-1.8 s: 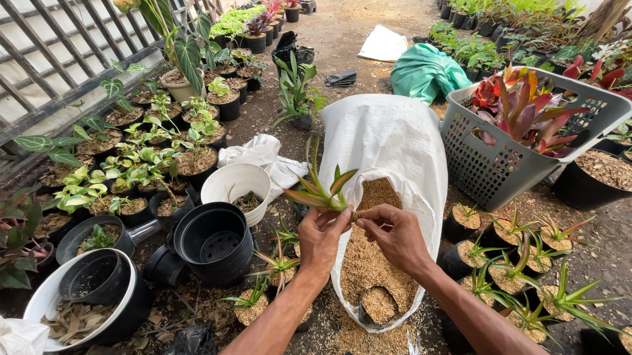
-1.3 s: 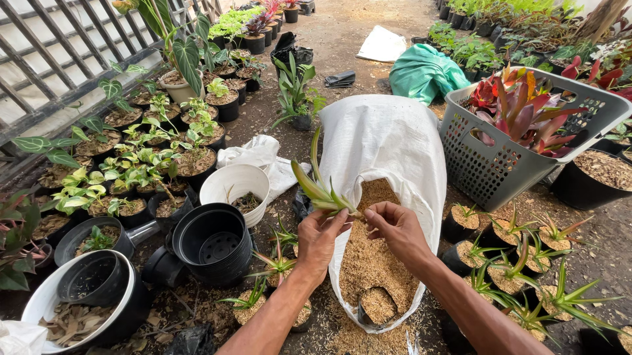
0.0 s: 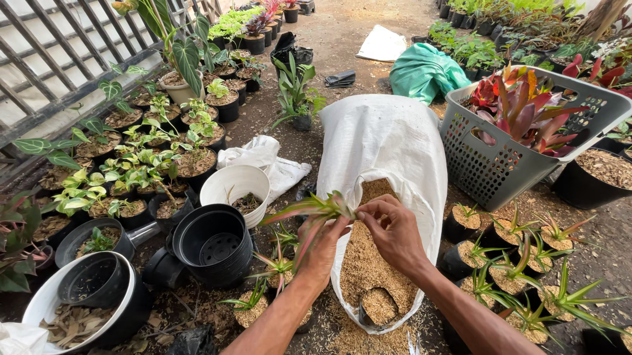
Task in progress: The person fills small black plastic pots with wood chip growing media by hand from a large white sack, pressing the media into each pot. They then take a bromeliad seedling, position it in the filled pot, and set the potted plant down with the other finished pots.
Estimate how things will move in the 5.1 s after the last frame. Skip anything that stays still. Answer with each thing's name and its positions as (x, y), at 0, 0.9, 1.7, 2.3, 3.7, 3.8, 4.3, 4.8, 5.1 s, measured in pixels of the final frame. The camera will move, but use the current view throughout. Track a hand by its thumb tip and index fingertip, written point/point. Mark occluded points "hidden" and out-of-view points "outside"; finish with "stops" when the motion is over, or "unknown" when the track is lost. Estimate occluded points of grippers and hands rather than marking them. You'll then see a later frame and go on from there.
left hand: (345, 213)/(347, 213) (344, 215)/(344, 212) (341, 214)/(340, 215) (347, 219)/(340, 206) (347, 220)/(345, 211) (349, 221)/(347, 214) (349, 219)/(345, 206) (352, 221)/(348, 201) (356, 228)/(358, 218)
right hand: (361, 217)/(359, 218) (366, 212)/(361, 216) (355, 229)/(351, 223) (369, 209)/(364, 214) (362, 218)/(361, 218) (363, 217)/(362, 217) (371, 208)/(367, 213) (364, 216)/(359, 213) (365, 217)/(363, 220)

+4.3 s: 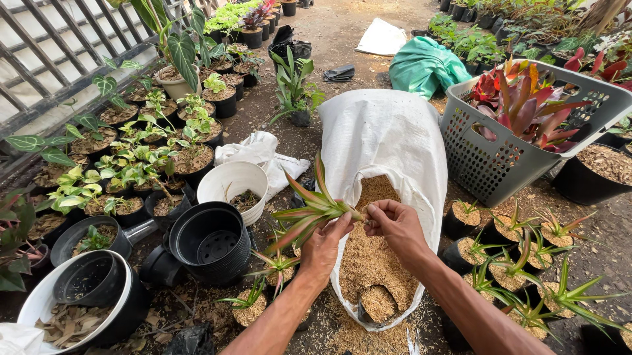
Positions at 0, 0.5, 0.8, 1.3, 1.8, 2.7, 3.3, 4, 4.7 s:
green and pink bromeliad seedling: (322, 208) (328, 206) (335, 210) (327, 208) (324, 205) (326, 209) (329, 210) (325, 209) (319, 206)
left hand: (348, 217)/(344, 204) (350, 219)/(346, 199) (355, 227)/(357, 216) (351, 216)/(346, 206) (346, 214)/(344, 204) (352, 217)/(349, 207) (354, 219)/(346, 209) (351, 215)/(347, 207) (345, 215)/(340, 198)
right hand: (371, 206)/(366, 211) (363, 214)/(358, 211) (364, 215)/(362, 218) (364, 207)/(359, 212) (355, 219)/(352, 215) (364, 209)/(362, 214) (359, 211)/(356, 214) (367, 207)/(364, 211) (367, 205)/(364, 214)

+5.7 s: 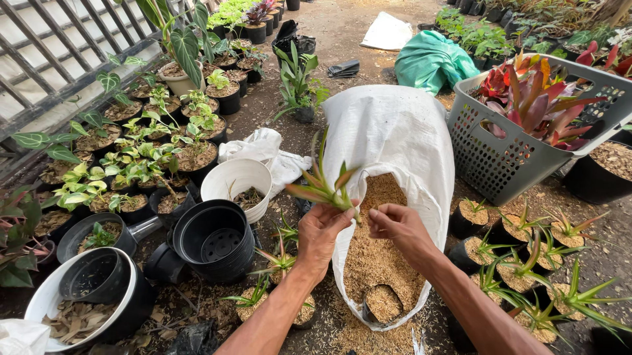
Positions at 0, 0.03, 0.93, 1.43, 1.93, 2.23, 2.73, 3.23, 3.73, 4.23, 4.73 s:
green and pink bromeliad seedling: (329, 193) (328, 193) (311, 209) (268, 205) (239, 199) (240, 196) (277, 199) (352, 222) (380, 246) (374, 252) (408, 254)
left hand: (351, 215)/(348, 199) (350, 213)/(346, 200) (341, 211)/(332, 214) (295, 210)/(287, 213) (261, 203)/(254, 206) (259, 202)/(254, 204) (288, 211)/(281, 209) (344, 244)/(339, 218) (364, 240)/(371, 232) (366, 238)/(365, 238) (332, 215)/(337, 217)
right hand: (374, 211)/(371, 219) (375, 210)/(372, 217) (353, 222)/(353, 222) (294, 168)/(292, 168) (227, 131)/(229, 134) (239, 134)/(242, 150) (320, 165)/(320, 163) (345, 236)/(344, 234) (369, 262)/(371, 262) (363, 270)/(368, 266) (399, 267)/(400, 264)

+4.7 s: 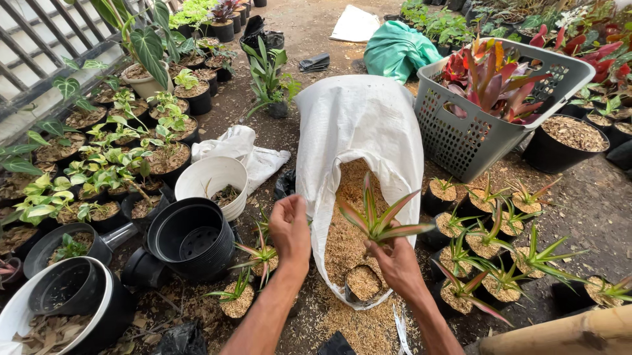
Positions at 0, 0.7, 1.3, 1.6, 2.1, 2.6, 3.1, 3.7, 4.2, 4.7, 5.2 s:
green and pink bromeliad seedling: (376, 229) (378, 243) (349, 236) (347, 242) (346, 243) (347, 245) (347, 245) (349, 248) (352, 256) (354, 259) (356, 261)
left hand: (300, 198)/(306, 200) (383, 255)/(381, 247) (354, 245)/(352, 241) (352, 250)/(348, 248) (351, 252)/(349, 250) (351, 254)/(348, 252) (351, 255)/(348, 255) (353, 257)/(349, 255) (357, 265)/(353, 264) (357, 266)/(353, 265) (358, 270)/(355, 268)
right hand: (368, 242)/(370, 240) (383, 258)/(384, 229) (360, 282)/(370, 265) (349, 302)/(361, 274) (355, 305)/(363, 277) (355, 304)/(363, 277) (359, 301)/(362, 275) (361, 301)/(365, 277) (363, 300)/(363, 277) (362, 301)/(363, 279) (358, 299)/(364, 283)

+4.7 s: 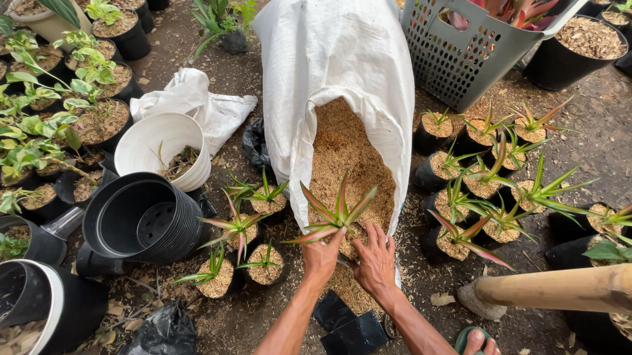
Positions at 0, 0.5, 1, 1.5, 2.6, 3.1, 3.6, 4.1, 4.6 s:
green and pink bromeliad seedling: (340, 222) (342, 223) (341, 221) (342, 225) (344, 224) (348, 226) (351, 232) (352, 236) (350, 237)
left hand: (344, 231)/(340, 228) (346, 234)/(342, 231) (345, 230)/(339, 229) (346, 233)/(341, 230) (347, 233)/(345, 231) (351, 233)/(347, 231) (351, 238)/(352, 237) (352, 240)/(353, 238) (350, 240)/(351, 245)
right hand: (352, 264)/(352, 241) (349, 263)/(354, 245) (359, 264)/(353, 238) (355, 262)/(352, 243) (355, 266)/(354, 241) (347, 263)/(356, 244) (358, 247)/(368, 228) (352, 245)/(358, 236) (370, 245)/(362, 234)

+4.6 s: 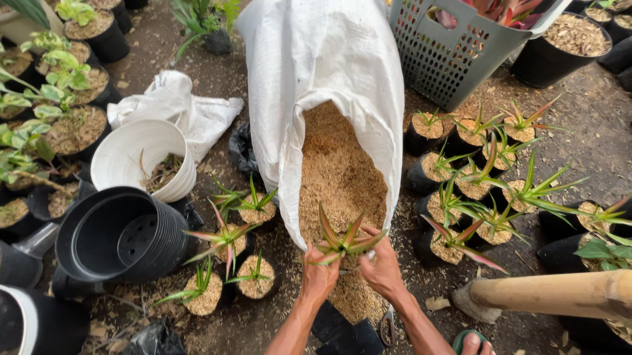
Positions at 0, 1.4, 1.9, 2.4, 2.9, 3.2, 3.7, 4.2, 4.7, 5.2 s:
right hand: (364, 254)/(355, 243) (349, 237)/(345, 229) (362, 220)/(357, 216) (366, 242)/(362, 232) (370, 249)/(352, 239) (376, 259)/(367, 245) (365, 281)/(358, 259) (355, 270)/(358, 260) (344, 255)/(360, 253) (350, 262)/(356, 256)

